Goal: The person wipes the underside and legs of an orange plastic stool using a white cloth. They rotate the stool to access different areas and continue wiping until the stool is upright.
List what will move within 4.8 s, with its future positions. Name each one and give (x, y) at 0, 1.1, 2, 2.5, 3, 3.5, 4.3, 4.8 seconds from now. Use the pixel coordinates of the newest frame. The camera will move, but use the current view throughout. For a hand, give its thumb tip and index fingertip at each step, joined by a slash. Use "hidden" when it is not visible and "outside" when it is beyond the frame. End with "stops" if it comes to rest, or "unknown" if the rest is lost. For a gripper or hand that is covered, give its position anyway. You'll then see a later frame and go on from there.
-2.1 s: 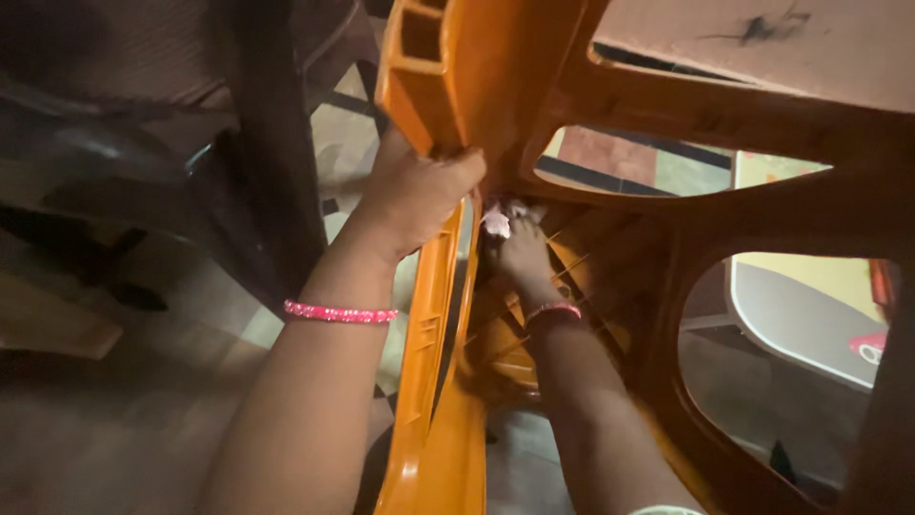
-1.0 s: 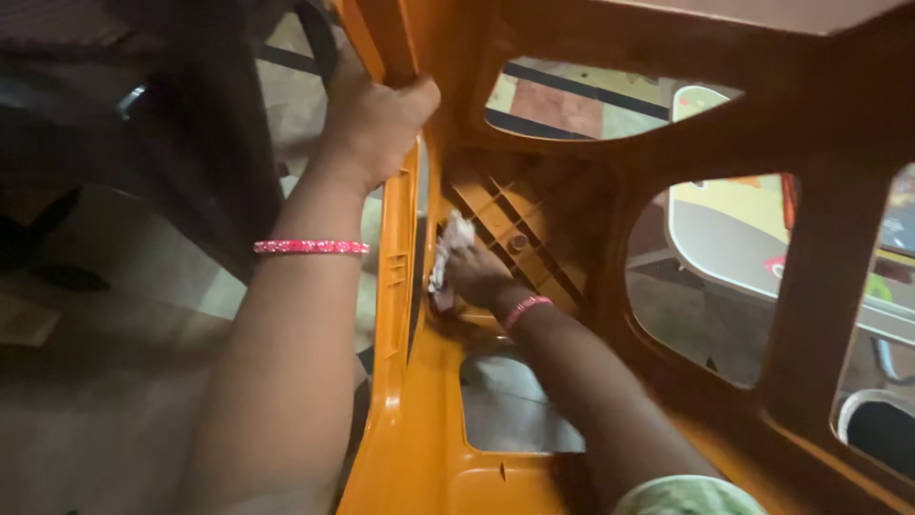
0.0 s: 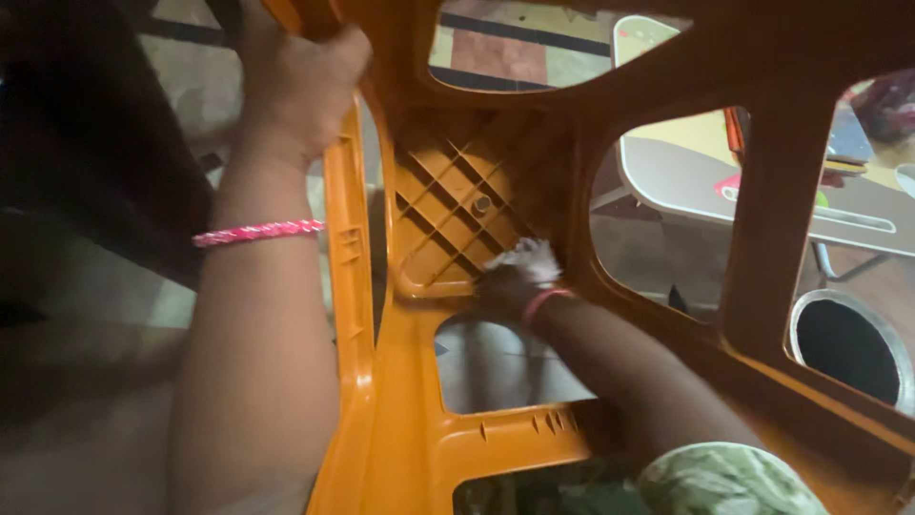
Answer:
orange plastic stool: (515, 215) (511, 209) (501, 215) (519, 202) (506, 194) (514, 193) (522, 173) (512, 174)
white cloth: (529, 260) (416, 293) (538, 261) (517, 242) (524, 212) (538, 195) (540, 150) (490, 152)
left hand: (340, 35)/outside (356, 45)/(335, 13) (322, 48)/(317, 34) (330, 48)/(318, 19) (336, 51)/(330, 15) (355, 58)/(349, 25) (372, 62)/(373, 31) (360, 66)/(361, 43)
right hand: (467, 304)/(482, 286) (421, 293)/(412, 290) (529, 263)/(528, 257) (535, 239)/(532, 232) (524, 231)/(537, 218) (548, 201)/(546, 191) (534, 147)/(536, 143) (506, 154)/(509, 141)

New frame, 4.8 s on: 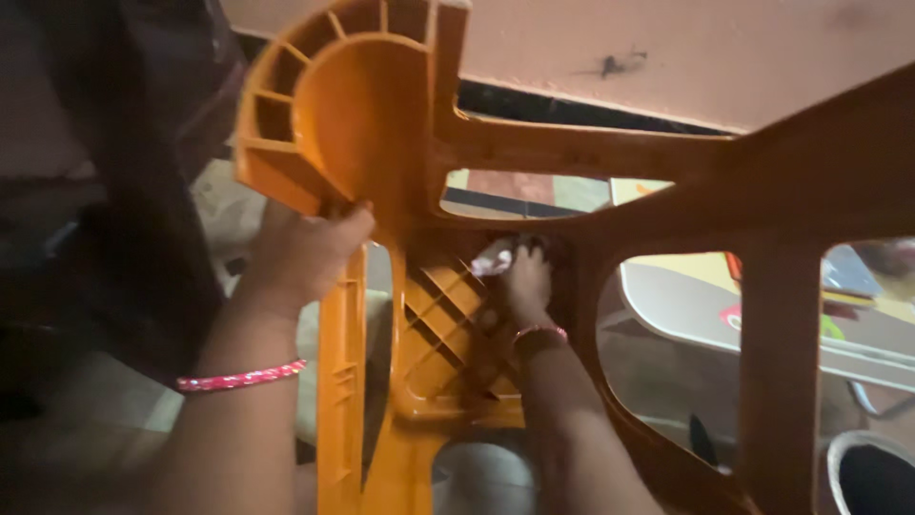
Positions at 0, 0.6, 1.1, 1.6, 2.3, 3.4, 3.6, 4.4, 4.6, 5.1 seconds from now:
orange plastic stool: (508, 308) (509, 295) (498, 294) (509, 316) (554, 325) (594, 393) (573, 371) (555, 358) (569, 360) (544, 383)
white cloth: (496, 259) (465, 233) (453, 250) (424, 176) (449, 145) (525, 153) (495, 160) (720, 312) (699, 231) outside
left hand: (366, 209)/(368, 190) (387, 205)/(390, 192) (387, 187)/(392, 165) (379, 173)/(389, 142) (381, 194)/(374, 160) (487, 83)/(469, 39) (460, 82)/(447, 73) (479, 89)/(462, 85) (478, 101)/(456, 98) (424, 86)/(426, 72)
right hand: (511, 261)/(515, 248) (458, 254)/(457, 247) (432, 270)/(435, 255) (386, 247)/(402, 189) (392, 176)/(405, 132) (482, 179)/(471, 166) (489, 219)/(488, 196) (720, 262)/(719, 239) (745, 258)/(747, 234) outside/(811, 483)

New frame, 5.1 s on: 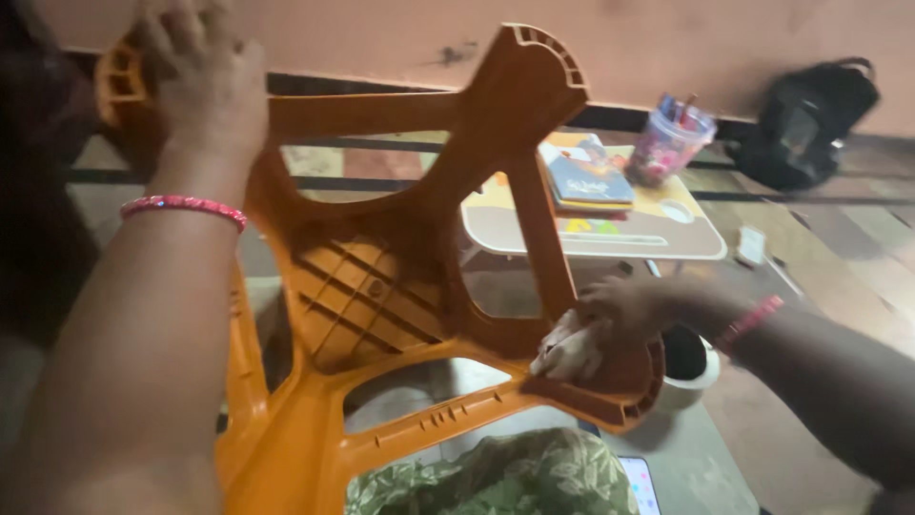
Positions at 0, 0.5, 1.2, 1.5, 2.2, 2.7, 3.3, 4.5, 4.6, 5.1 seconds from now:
orange plastic stool: (379, 286) (397, 276) (369, 230) (358, 224) (387, 253) (407, 314) (410, 289) (373, 326) (376, 325) (391, 313)
white cloth: (569, 348) (564, 326) (521, 233) (509, 228) (566, 162) (556, 203) (557, 200) (491, 146) (440, 154) (322, 189)
left hand: (237, 70)/(236, 58) (186, 268)/(238, 234) (225, 257)/(232, 237) (200, 263)/(225, 239) (133, 158)/(196, 170) (178, 213)/(252, 236) (269, 119)/(220, 85) (311, 159)/(281, 174) (311, 164)/(283, 170) (288, 165)/(256, 121)
right hand: (601, 346)/(577, 324) (573, 338)/(545, 329) (491, 259)/(507, 243) (475, 232)/(476, 223) (539, 163)/(529, 167) (525, 199)/(510, 227) (525, 198)/(509, 219) (481, 178)/(482, 158) (419, 184)/(416, 155) (356, 162)/(361, 144)

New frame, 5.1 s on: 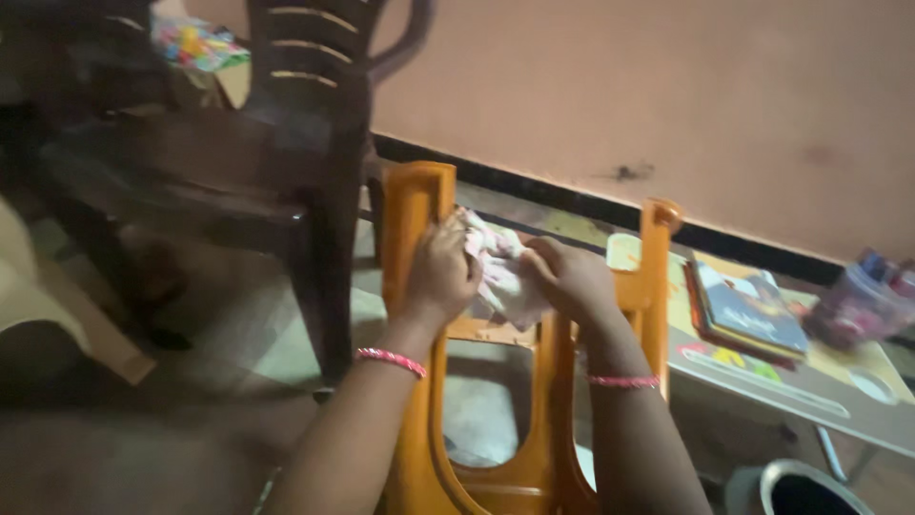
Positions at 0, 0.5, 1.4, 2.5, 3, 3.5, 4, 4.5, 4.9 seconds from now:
orange plastic stool: (515, 379) (526, 365) (510, 364) (509, 365) (510, 352) (514, 355) (520, 345) (510, 362) (507, 367)
white cloth: (497, 269) (451, 251) (458, 277) (428, 199) (381, 288) (402, 205) (411, 167) (379, 282) (384, 265)
left hand: (481, 247)/(472, 215) (489, 303)/(477, 246) (421, 268)/(418, 237) (403, 200)/(394, 196) (376, 305)/(383, 281) (436, 228)/(435, 209) (433, 157)/(426, 151) (407, 304)/(397, 299) (413, 311)/(408, 312)
right hand: (526, 256)/(531, 243) (525, 252)/(529, 254) (510, 258)/(521, 256) (510, 256)/(518, 253) (511, 253)/(521, 250) (514, 251)/(524, 249) (519, 252)/(527, 253) (508, 251)/(517, 247) (502, 251)/(523, 260)

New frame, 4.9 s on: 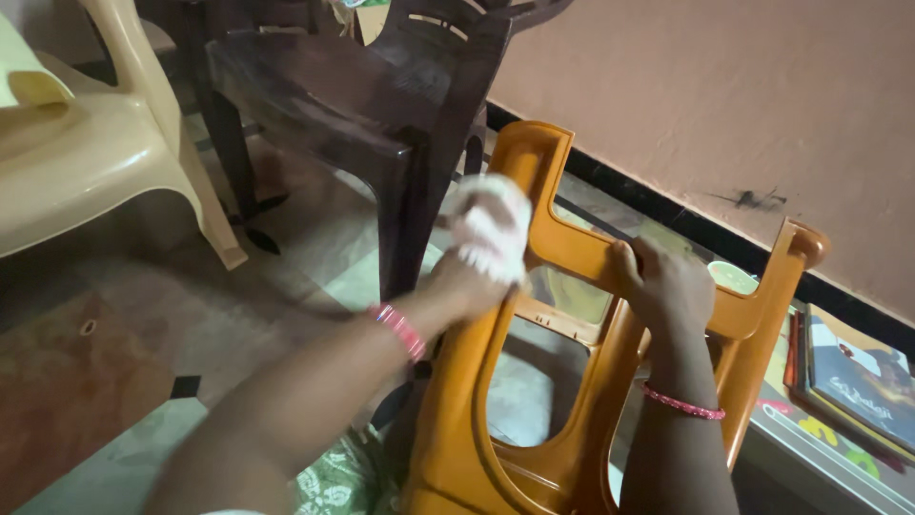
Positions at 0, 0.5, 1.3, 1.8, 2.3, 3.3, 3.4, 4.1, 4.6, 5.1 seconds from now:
orange plastic stool: (586, 365) (589, 364) (602, 369) (600, 366) (595, 374) (573, 352) (573, 345) (589, 371) (598, 373) (581, 368)
white cloth: (489, 229) (446, 368) (527, 175) (527, 183) (605, 215) (696, 289) (706, 301) (748, 339) (807, 248) (772, 297)
left hand: (505, 281)/(499, 281) (456, 326)/(454, 322) (550, 185)/(548, 178) (549, 202)/(547, 192) (620, 268)/(614, 266) (647, 251)/(620, 262) (649, 259)/(612, 269) (780, 327)/(715, 296) (771, 327)/(725, 281) (692, 281)/(639, 268)
right hand: (618, 246)/(636, 261) (619, 240)/(627, 252) (625, 251)/(637, 259) (629, 250)/(638, 261) (611, 282)/(691, 209) (685, 296)/(711, 265) (728, 284)/(776, 259) (744, 355)/(770, 323) (789, 264)/(820, 218) (684, 359)/(709, 307)

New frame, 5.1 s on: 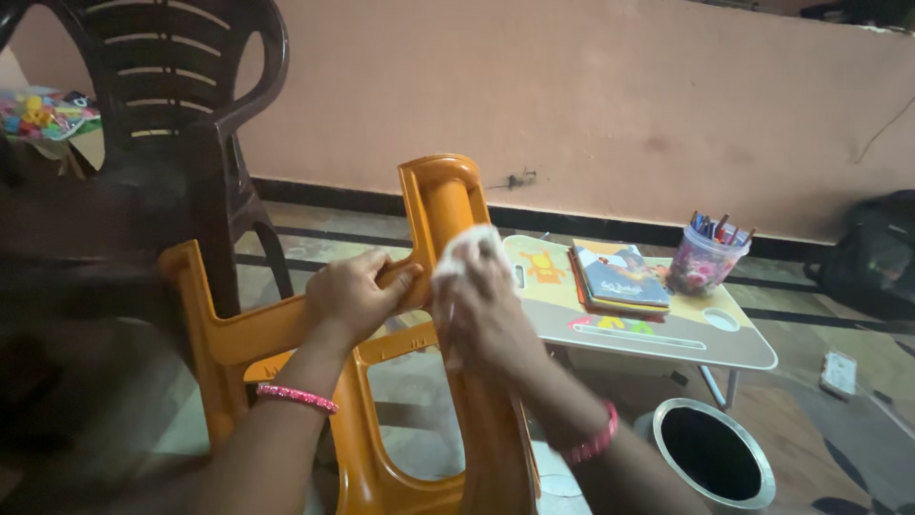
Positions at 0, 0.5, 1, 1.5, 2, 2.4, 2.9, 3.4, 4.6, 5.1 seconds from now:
orange plastic stool: (379, 379) (373, 387) (379, 381) (378, 382) (369, 380) (407, 370) (432, 366) (418, 373) (407, 372) (409, 366)
white cloth: (469, 257) (479, 252) (480, 271) (453, 216) (479, 363) (531, 258) (454, 255) (402, 278) (317, 302) (320, 280)
left hand: (419, 272)/(388, 279) (407, 276)/(377, 278) (388, 276)/(359, 285) (405, 272)/(376, 278) (428, 259)/(386, 257) (423, 244)/(390, 269) (312, 236)/(327, 280) (263, 199)/(261, 190) (281, 187)/(296, 216) (276, 196)/(288, 215)
right hand: (442, 329)/(437, 285) (479, 278)/(474, 239) (496, 323)/(484, 303) (453, 225)/(451, 187) (449, 414)/(416, 392) (532, 242)/(525, 226) (447, 232)/(461, 235) (394, 264)/(421, 264) (321, 328)/(298, 288) (337, 317)/(316, 297)

